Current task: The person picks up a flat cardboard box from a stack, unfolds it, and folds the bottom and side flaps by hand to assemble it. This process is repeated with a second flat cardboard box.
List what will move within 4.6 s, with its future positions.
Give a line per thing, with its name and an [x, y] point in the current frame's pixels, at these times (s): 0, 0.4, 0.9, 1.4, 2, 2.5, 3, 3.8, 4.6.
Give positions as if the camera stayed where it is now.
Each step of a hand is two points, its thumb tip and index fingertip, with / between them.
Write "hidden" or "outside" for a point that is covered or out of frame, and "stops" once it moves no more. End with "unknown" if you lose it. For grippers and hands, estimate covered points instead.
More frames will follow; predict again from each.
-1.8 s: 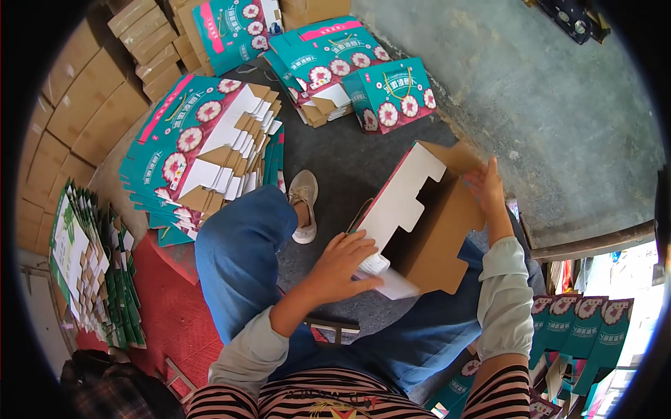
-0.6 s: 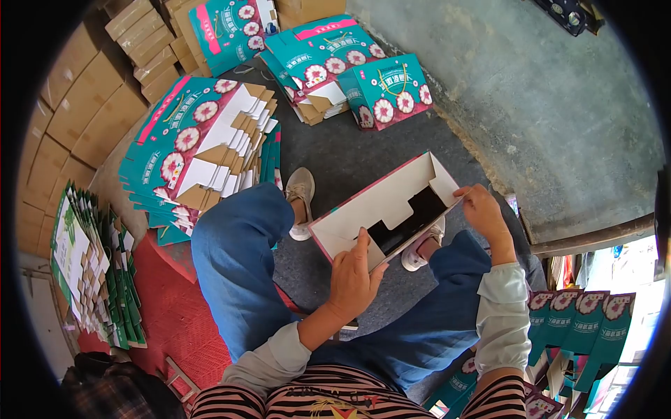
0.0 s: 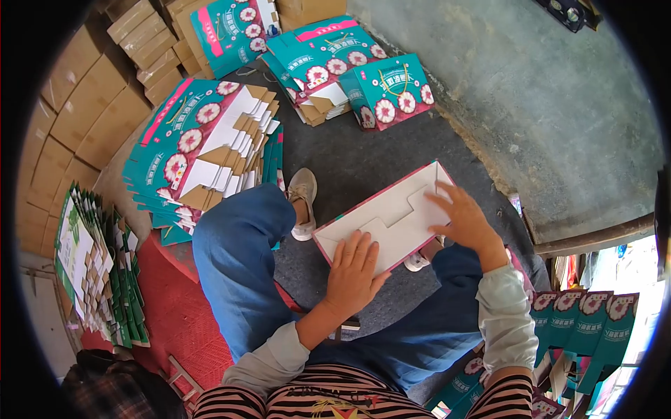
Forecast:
teal floral cardboard gift box: [388, 222] [390, 222] [390, 225] [392, 223] [388, 230] [396, 207] [402, 195] [370, 215] [371, 216]
left hand: [383, 272]/[375, 243] [386, 278]/[375, 248] [385, 282]/[375, 249] [380, 276]/[375, 249] [323, 247]/[298, 233] [342, 246]/[339, 225] [308, 247]/[304, 234] [343, 249]/[329, 233] [329, 234]/[326, 236]
right hand: [434, 229]/[432, 195] [429, 251]/[420, 216] [427, 254]/[426, 216] [422, 255]/[426, 217] [455, 188]/[459, 183] [498, 167]/[471, 179] [477, 181]/[464, 176] [413, 196]/[420, 184] [407, 205]/[413, 189]

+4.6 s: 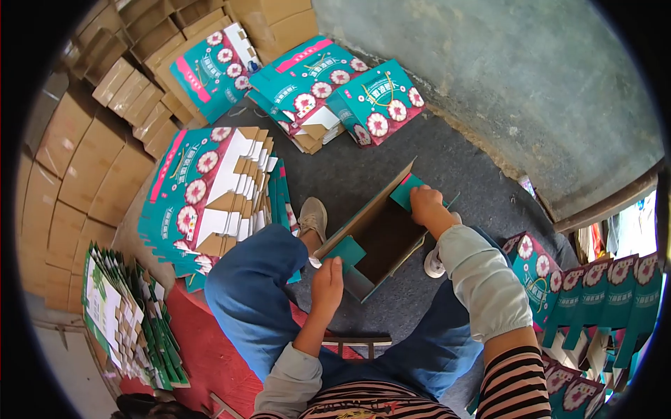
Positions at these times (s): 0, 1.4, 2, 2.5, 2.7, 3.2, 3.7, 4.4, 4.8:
teal floral cardboard gift box: [380, 236] [396, 237] [395, 238] [388, 239] [387, 241] [384, 241] [389, 239] [397, 243] [402, 243]
left hand: [340, 262]/[339, 264] [370, 255]/[360, 225] [362, 263]/[370, 225] [363, 267]/[372, 227] [363, 269]/[371, 229] [357, 274]/[351, 223] [357, 274]/[353, 224] [353, 271]/[352, 234] [369, 273]/[350, 234]
right hand: [414, 217]/[418, 199] [438, 187]/[431, 169] [432, 194]/[430, 180] [406, 217]/[407, 210] [410, 219]/[415, 208] [410, 210]/[414, 206] [422, 208]/[427, 186] [439, 223]/[443, 189] [438, 223]/[444, 188]

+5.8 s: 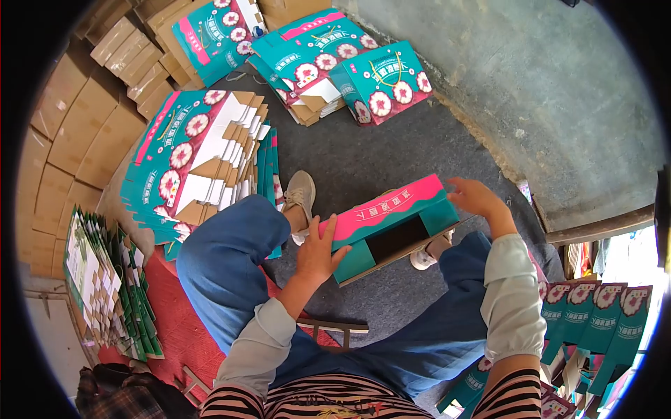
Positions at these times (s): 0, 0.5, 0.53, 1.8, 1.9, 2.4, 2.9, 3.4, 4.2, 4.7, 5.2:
teal floral cardboard gift box: [393, 228] [389, 230] [388, 230] [361, 246] [357, 231] [547, 162] [541, 289] [526, 285] stops
left hand: [348, 249]/[333, 215] [342, 251]/[317, 214] [343, 252]/[318, 215] [362, 274]/[340, 233] [369, 266]/[344, 220] [553, 267]/[583, 211] [505, 328]/[528, 307] [463, 319]/[483, 301] [180, 236]/[170, 224] [206, 199]/[184, 188] [208, 197]/[188, 187]
right hand: [449, 198]/[450, 182] [463, 209]/[473, 211] [456, 218]/[467, 219] [392, 285]/[390, 274] [402, 274]/[399, 261] [539, 258]/[528, 237] [492, 307]/[485, 290] [498, 301]/[497, 283] [486, 256]/[473, 248] [399, 264]/[401, 245] [414, 268]/[416, 248]

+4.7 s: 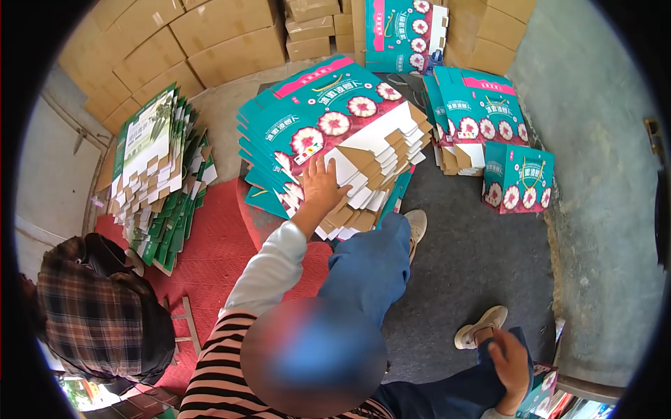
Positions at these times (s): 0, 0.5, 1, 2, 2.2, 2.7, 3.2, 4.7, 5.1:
teal floral cardboard gift box: [330, 131] [333, 130] [333, 130] [406, 209] [436, 224] [501, 292] [481, 302] [495, 305] [495, 301]
left hand: [346, 186]/[330, 159] [346, 183]/[329, 159] [334, 178]/[336, 160] [336, 245]/[341, 239] [320, 191]/[343, 180] [505, 338]/[508, 301] [500, 314]/[497, 285] [475, 317]/[502, 284] [474, 315]/[495, 288]
right hand: [492, 348]/[498, 334] [493, 354]/[501, 340] [490, 355]/[499, 340] [463, 247]/[454, 222] [512, 254]/[508, 232] [527, 291]/[516, 289] [496, 314]/[490, 307] [464, 387]/[469, 382] [470, 370]/[481, 366]

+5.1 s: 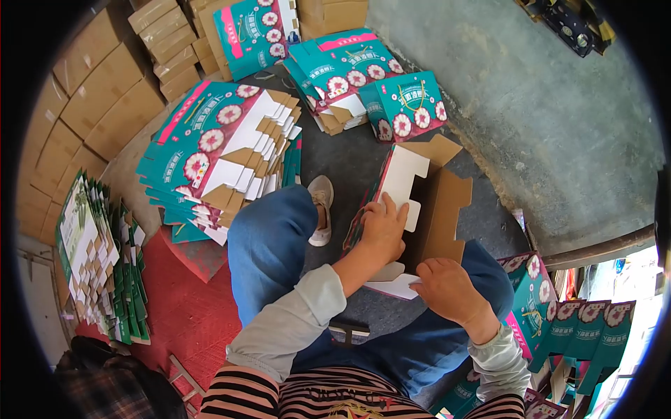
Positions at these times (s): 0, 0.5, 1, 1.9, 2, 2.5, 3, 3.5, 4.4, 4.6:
teal floral cardboard gift box: [414, 217] [413, 220] [408, 217] [398, 229] [394, 224] [393, 221] [391, 224] [391, 227] [444, 176] [425, 193]
left hand: [396, 237]/[402, 204] [406, 282]/[397, 245] [415, 293]/[415, 274] [393, 288]/[394, 259] [396, 281]/[390, 252] [395, 273]/[386, 244] [394, 277]/[386, 253] [312, 239]/[310, 243] [378, 276]/[352, 228] [343, 255]/[335, 233]
right hand: [414, 287]/[423, 279] [416, 250]/[421, 230] [454, 170]/[454, 177] [460, 204]/[457, 207] [468, 193]/[459, 202] [435, 239]/[423, 204] [433, 244]/[420, 219] [458, 189]/[459, 182] [522, 195]/[500, 190] [507, 194]/[486, 191]

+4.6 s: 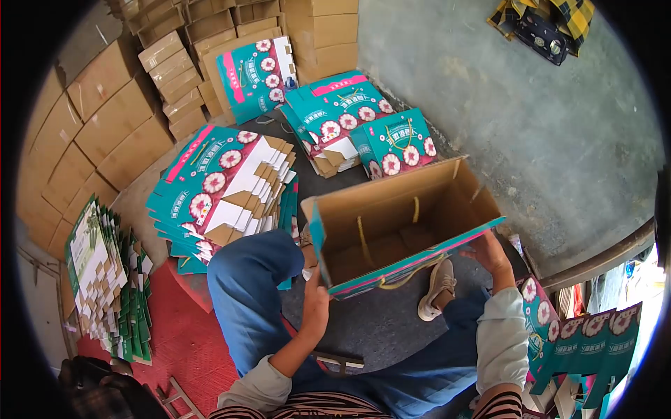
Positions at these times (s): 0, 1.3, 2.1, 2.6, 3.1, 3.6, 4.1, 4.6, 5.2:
teal floral cardboard gift box: [401, 228] [399, 280] [403, 286] [404, 285] [398, 280] [391, 281] [390, 280] [391, 281] [440, 238]
left hand: [323, 287]/[319, 268] [374, 318]/[360, 305] [372, 300]/[360, 270] [371, 302]/[367, 263] [369, 297]/[365, 258] [345, 318]/[352, 290] [364, 306]/[358, 282] [362, 300]/[326, 284] [406, 256]/[377, 220]
right hand: [485, 221]/[466, 221] [440, 222]/[435, 241] [425, 258]/[445, 268] [442, 236]/[452, 232] [431, 269]/[437, 261] [426, 268]/[432, 253] [427, 260]/[440, 234] [426, 265]/[439, 233] [494, 221]/[512, 201]

